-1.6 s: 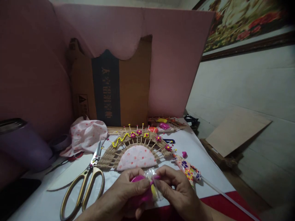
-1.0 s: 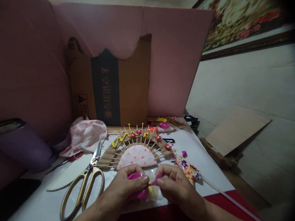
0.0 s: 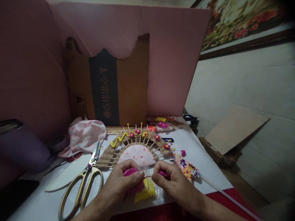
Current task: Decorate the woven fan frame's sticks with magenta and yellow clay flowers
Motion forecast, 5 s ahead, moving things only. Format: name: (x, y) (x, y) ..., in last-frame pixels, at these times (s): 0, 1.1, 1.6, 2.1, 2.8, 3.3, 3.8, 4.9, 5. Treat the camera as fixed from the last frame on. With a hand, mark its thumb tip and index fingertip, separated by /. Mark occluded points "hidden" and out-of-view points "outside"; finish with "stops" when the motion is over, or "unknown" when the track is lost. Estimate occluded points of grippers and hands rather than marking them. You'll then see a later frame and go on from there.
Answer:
plastic bag of magenta clay: (134, 181) (137, 181) (136, 182) (141, 181) (148, 190) (150, 192) (149, 192) (150, 197) (150, 198)
small piece of magenta clay: (163, 174) hidden hidden (168, 178) (168, 177) (168, 176) (167, 178) stops
left hand: (145, 171)/(137, 175) (142, 165)/(139, 176) (142, 164)/(140, 178) (144, 168)/(145, 174) (145, 175)/(144, 182) (146, 178)/(145, 179) (148, 178)/(146, 179) (148, 180)/(146, 186) (149, 181)/(146, 186)
right hand: (152, 173)/(157, 181) (152, 181)/(141, 174) (151, 181)/(140, 177) (151, 173)/(154, 179) (152, 175)/(155, 183) (153, 173)/(155, 179) (152, 177)/(152, 180) (152, 180)/(154, 185) (151, 179)/(154, 185)

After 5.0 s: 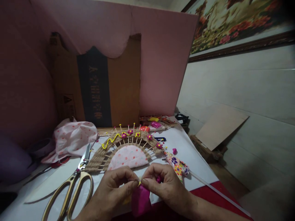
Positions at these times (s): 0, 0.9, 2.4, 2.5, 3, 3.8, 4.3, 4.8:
plastic bag of magenta clay: (141, 200) (142, 195) (158, 198) stops
plastic bag of yellow clay: (128, 200) (128, 200) (128, 200) (128, 200) (130, 192) (136, 177) (135, 179) (136, 182)
left hand: (140, 182)/(137, 188) (137, 179)/(136, 187) (129, 168)/(132, 172) (130, 168)/(132, 174) (137, 190)/(139, 174) (135, 185)/(138, 166) (128, 183)/(137, 168) (134, 187)/(138, 170)
right hand: (142, 180)/(145, 186) (144, 176)/(146, 182) (151, 160)/(149, 163) (150, 161)/(154, 169) (154, 156)/(147, 160) (148, 167)/(148, 176) (146, 175)/(146, 176) (149, 173)/(146, 176)

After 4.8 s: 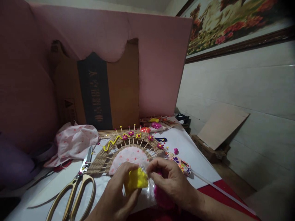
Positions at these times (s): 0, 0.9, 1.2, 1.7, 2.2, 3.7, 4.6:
plastic bag of yellow clay: (137, 180) (138, 179) (139, 182) (134, 180) (137, 187) (132, 176) (132, 176)
left hand: (136, 187)/(139, 170) (135, 180)/(140, 175) (135, 183)/(143, 178) (138, 183)/(140, 180) (140, 199)/(139, 186) (136, 180)/(136, 175) (136, 178)/(135, 173)
right hand: (150, 173)/(148, 175) (148, 175)/(147, 180) (146, 180)/(149, 184) (147, 174)/(144, 177) (146, 187)/(144, 183) (150, 167)/(149, 168) (155, 171)/(144, 170)

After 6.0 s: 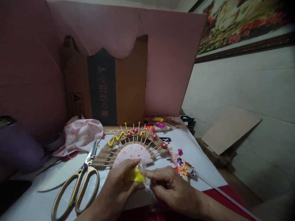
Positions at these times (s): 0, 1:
plastic bag of yellow clay: (136, 175) (137, 189)
left hand: (142, 182)/(141, 163) (142, 183)/(142, 173)
right hand: (155, 186)/(135, 178) (155, 164)/(150, 163)

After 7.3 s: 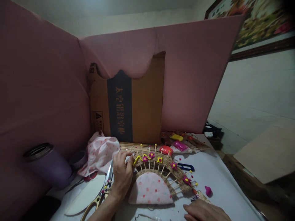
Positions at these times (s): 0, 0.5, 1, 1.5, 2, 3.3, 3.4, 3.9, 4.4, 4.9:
small piece of magenta clay: hidden hidden hidden hidden (157, 198) (159, 206) (158, 203) (151, 187) (159, 203) (160, 202)
left hand: (132, 157)/(133, 157) (135, 156)/(132, 151) (130, 153)/(128, 149) (160, 193)/(165, 194) (159, 197)/(160, 201) (161, 203)/(158, 211) (159, 196)/(156, 205) (153, 190)/(152, 194) (159, 200)/(157, 209) (160, 198)/(158, 209)

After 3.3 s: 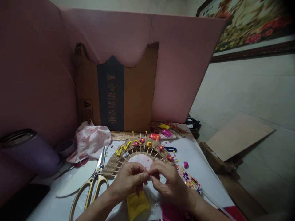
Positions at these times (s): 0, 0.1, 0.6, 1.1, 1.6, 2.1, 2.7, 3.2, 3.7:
small piece of magenta clay: (149, 176) (148, 173) (142, 162) (149, 172) (149, 172) (147, 167) (152, 170) (164, 171) hidden
left hand: (151, 172)/(147, 179) (149, 168)/(146, 176) (144, 164)/(143, 168) (149, 171)/(147, 178) (149, 169)/(147, 178) (147, 165)/(146, 170) (150, 170)/(150, 175) (149, 167)/(147, 173) (148, 171)/(145, 167)
right hand: (153, 175)/(151, 178) (155, 169)/(154, 171) (155, 161)/(152, 160) (150, 172)/(148, 175) (150, 173)/(148, 174) (157, 159)/(158, 163) (153, 162)/(150, 169) (153, 165)/(154, 170) (155, 163)/(157, 169)

